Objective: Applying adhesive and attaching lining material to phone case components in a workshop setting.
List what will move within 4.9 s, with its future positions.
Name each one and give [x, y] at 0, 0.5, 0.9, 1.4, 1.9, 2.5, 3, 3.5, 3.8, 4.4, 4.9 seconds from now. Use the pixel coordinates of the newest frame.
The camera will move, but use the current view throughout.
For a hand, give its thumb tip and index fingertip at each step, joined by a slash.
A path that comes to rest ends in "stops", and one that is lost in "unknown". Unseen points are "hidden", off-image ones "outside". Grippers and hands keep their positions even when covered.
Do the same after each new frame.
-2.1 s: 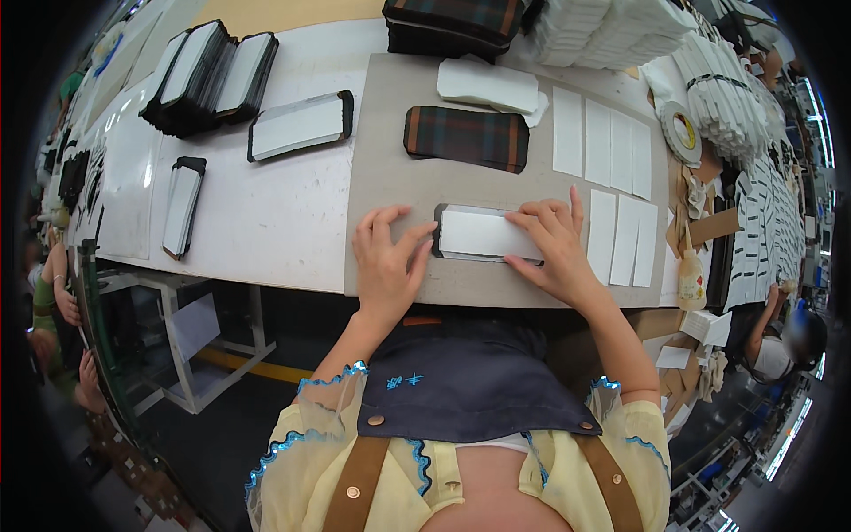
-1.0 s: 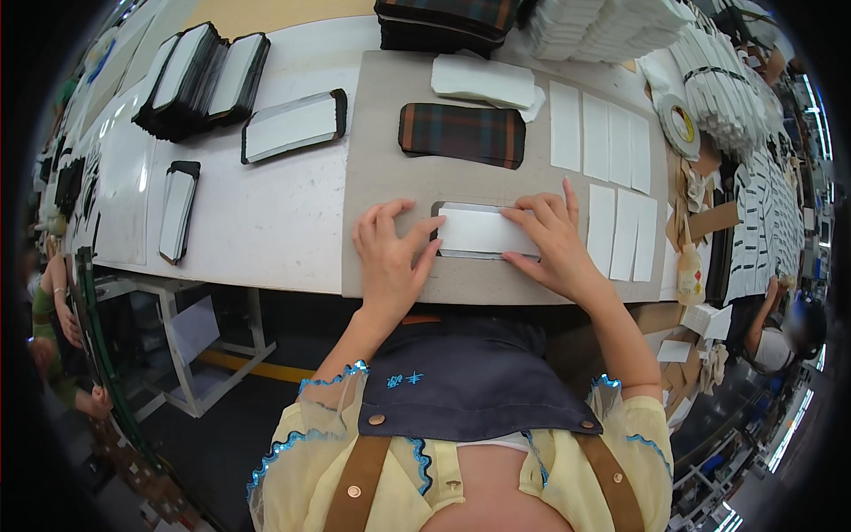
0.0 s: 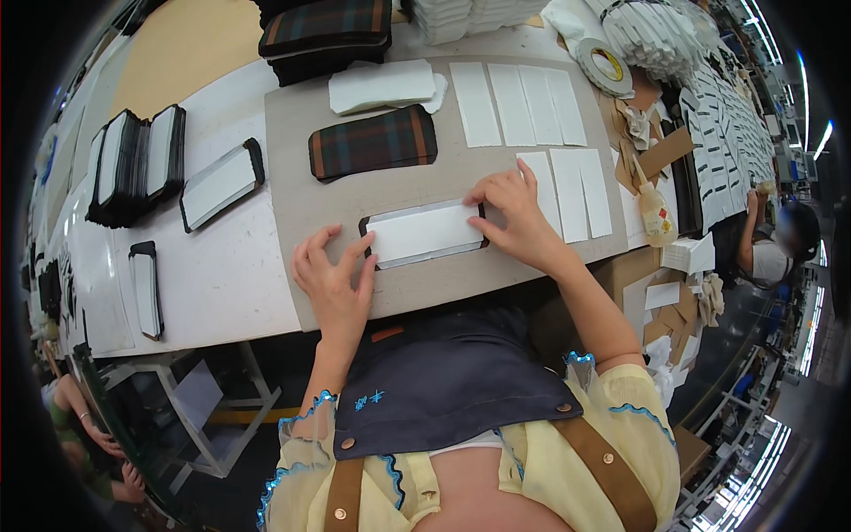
dark fabric panel with white lining and strip: [424, 233] [422, 232] [424, 226] [422, 225] [425, 231] [436, 228] [219, 184] stops
dark plaid fabric piece: [372, 141] [372, 141] [372, 141] [372, 141] [372, 141] [372, 141] [372, 141] [371, 140] [369, 135] [424, 224] [425, 226]
left hand: [369, 260]/[369, 237] [370, 263]/[370, 236] [449, 288]/[420, 222] unknown
right hand: [477, 221]/[473, 206] [478, 225]/[479, 210] [438, 270]/[428, 223] [425, 293]/[427, 222] [481, 228]/[481, 198] [495, 212]/[504, 211] [474, 193]/[482, 182] [416, 131]/[440, 135] [436, 117]/[439, 119] [472, 213]/[491, 216] [473, 220]/[481, 199]

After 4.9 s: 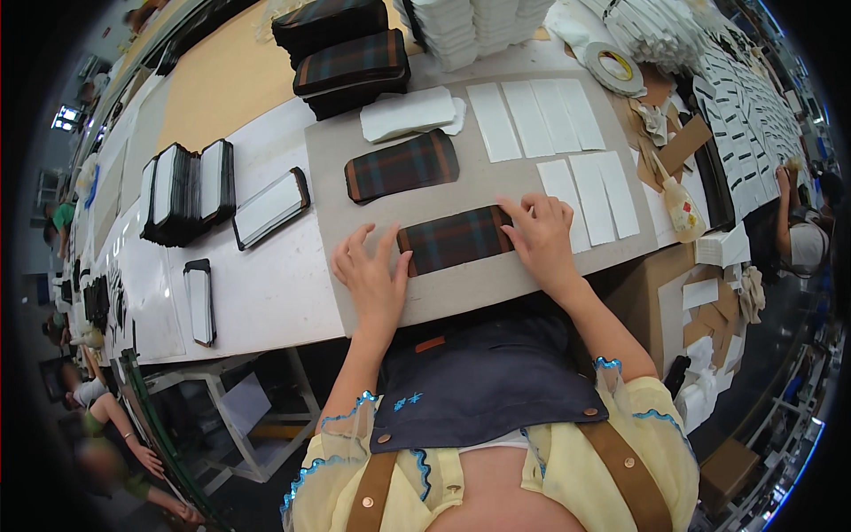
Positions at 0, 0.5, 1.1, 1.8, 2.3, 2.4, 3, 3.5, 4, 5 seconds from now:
glue squeeze bottle: [683, 211] [683, 211] [683, 211] [710, 208] [590, 234] [587, 235] [587, 224] [582, 237] [580, 235] [556, 241]
left hand: [405, 255]/[398, 241] [405, 281]/[409, 256] [500, 258]/[505, 231] [500, 254]/[506, 225] [376, 189]/[381, 177] [358, 188]/[362, 179] [344, 190]/[345, 181] [328, 197]/[319, 179] [328, 195]/[323, 179] [327, 193]/[328, 178]
right hand: [503, 230]/[508, 210] [517, 252]/[509, 228] [692, 223]/[714, 220] [734, 231]/[726, 213] [603, 244]/[620, 214] [597, 245]/[616, 217] [596, 238]/[616, 211] [589, 243]/[613, 225] [587, 239]/[608, 226] [558, 248]/[589, 226]

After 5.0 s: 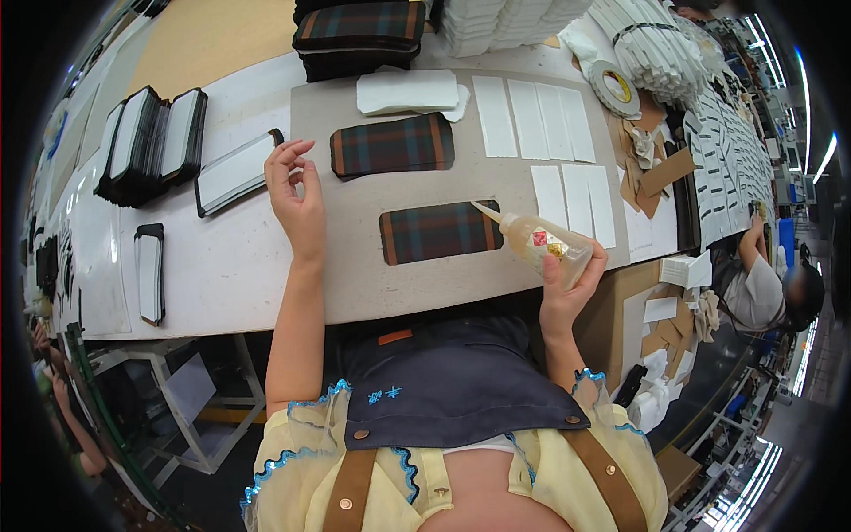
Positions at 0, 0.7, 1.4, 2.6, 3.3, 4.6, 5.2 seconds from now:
glue squeeze bottle: [545, 246] [473, 245] [474, 183] [584, 176] [573, 186] [558, 295] [489, 300]
right hand: [547, 253]/[578, 236] [460, 262]/[504, 224] [479, 189]/[498, 131] [622, 177]/[599, 147] [591, 183]/[595, 155] [557, 310]/[594, 288] [478, 326]/[529, 288]

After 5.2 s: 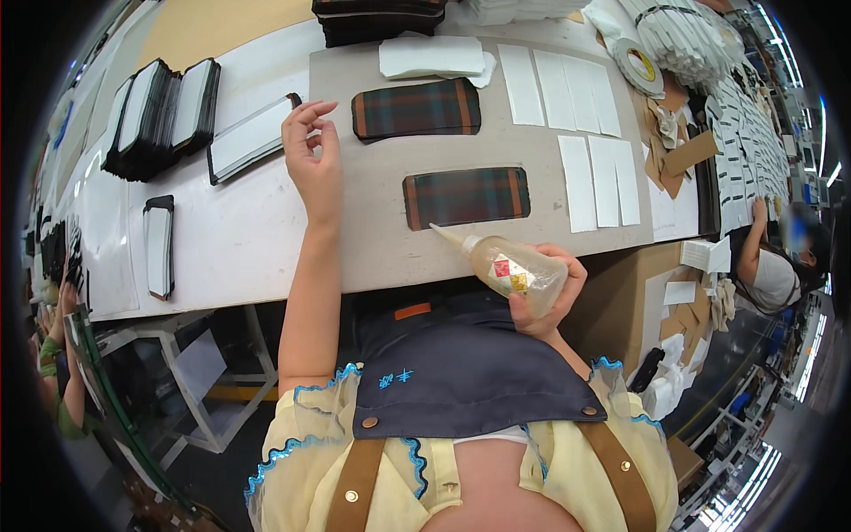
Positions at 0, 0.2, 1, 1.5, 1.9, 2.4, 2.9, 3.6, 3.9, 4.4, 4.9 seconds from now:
glue squeeze bottle: [515, 269] [510, 266] [669, 224] stops
thin white lining sheet: [431, 56] [431, 56] [431, 56] [421, 55] [445, 53] [485, 24] [479, 99] [476, 191] [466, 197] stops
left hand: [328, 121]/[330, 104] [329, 120]/[332, 105] [343, 126]/[351, 110] [364, 118]/[369, 104] [410, 98]/[409, 64] [401, 97]/[396, 65] [475, 97]/[485, 89] [432, 209]/[423, 206] [423, 219]/[403, 216] [422, 217]/[403, 213] [423, 215]/[425, 177]
right hand: [504, 295]/[556, 257] [516, 293]/[558, 244] [633, 147]/[642, 135] [416, 69]/[423, 70] [476, 33]/[475, 38] [499, 28]/[493, 32] [523, 137]/[540, 103] [510, 203]/[523, 195] [500, 209]/[520, 203] [498, 207]/[519, 202] [511, 197]/[525, 196]

